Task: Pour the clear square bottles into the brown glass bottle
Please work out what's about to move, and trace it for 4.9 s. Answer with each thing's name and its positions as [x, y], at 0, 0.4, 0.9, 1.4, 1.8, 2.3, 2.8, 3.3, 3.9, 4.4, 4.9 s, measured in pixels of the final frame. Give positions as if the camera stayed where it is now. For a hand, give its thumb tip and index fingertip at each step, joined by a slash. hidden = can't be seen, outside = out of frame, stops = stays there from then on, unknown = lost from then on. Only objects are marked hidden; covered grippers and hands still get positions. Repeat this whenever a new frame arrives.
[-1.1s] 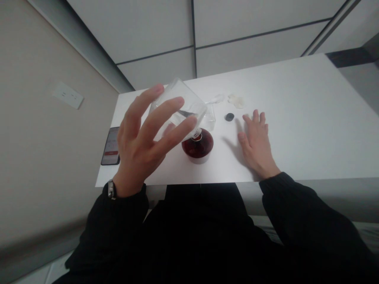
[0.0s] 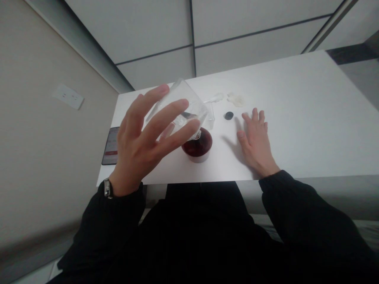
clear square glass bottle: [181, 109] [183, 108] [183, 108] [186, 108] [187, 108] [188, 110] [188, 110] [183, 108] [162, 122] [170, 123] [171, 125]
left hand: [172, 128]/[198, 121] [176, 131]/[201, 125] [181, 138]/[207, 126] [185, 141]/[213, 131] [184, 138]/[218, 135] [187, 140]/[220, 137] [187, 140]/[218, 136] [173, 128]/[199, 120] [170, 137]/[154, 108] [174, 133]/[162, 116] [164, 136]/[151, 112]

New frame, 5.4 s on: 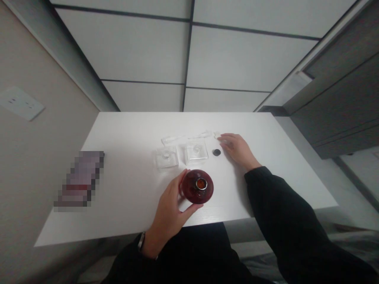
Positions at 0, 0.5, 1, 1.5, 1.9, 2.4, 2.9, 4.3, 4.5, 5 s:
clear square glass bottle: [196, 151] [196, 151] [196, 151] [196, 151] [196, 151] [196, 150] [225, 160] [228, 171] [223, 167] [223, 167]
crumpled white tissue: [218, 136] [200, 168] [218, 190] [201, 200] [241, 151] [236, 147] hidden hidden hidden hidden
left hand: [200, 202]/[189, 170] [202, 206]/[193, 175] [204, 205]/[195, 175] [206, 200]/[193, 177] [201, 201]/[191, 175] [199, 205]/[183, 167] [199, 202]/[184, 170] [170, 191]/[160, 215] stops
right hand: [222, 142]/[218, 140] [209, 168]/[198, 169] [227, 197]/[218, 190] [217, 205]/[208, 203] [245, 153]/[241, 149] [195, 167]/[202, 137] [216, 175]/[228, 145] [218, 180]/[235, 156] [217, 178]/[234, 157] [220, 173]/[226, 164]

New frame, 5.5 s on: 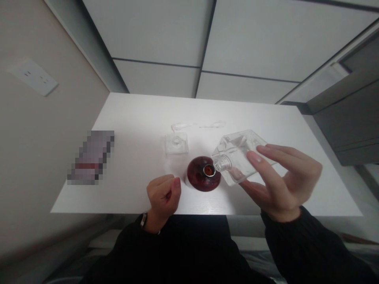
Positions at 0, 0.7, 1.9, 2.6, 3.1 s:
clear square glass bottle: [242, 155] [238, 156] [234, 157] [237, 156] [237, 155]
right hand: [236, 164]/[248, 154] [238, 160]/[243, 158] [240, 161]/[248, 162] [241, 156]/[240, 160] [242, 155]/[243, 159]

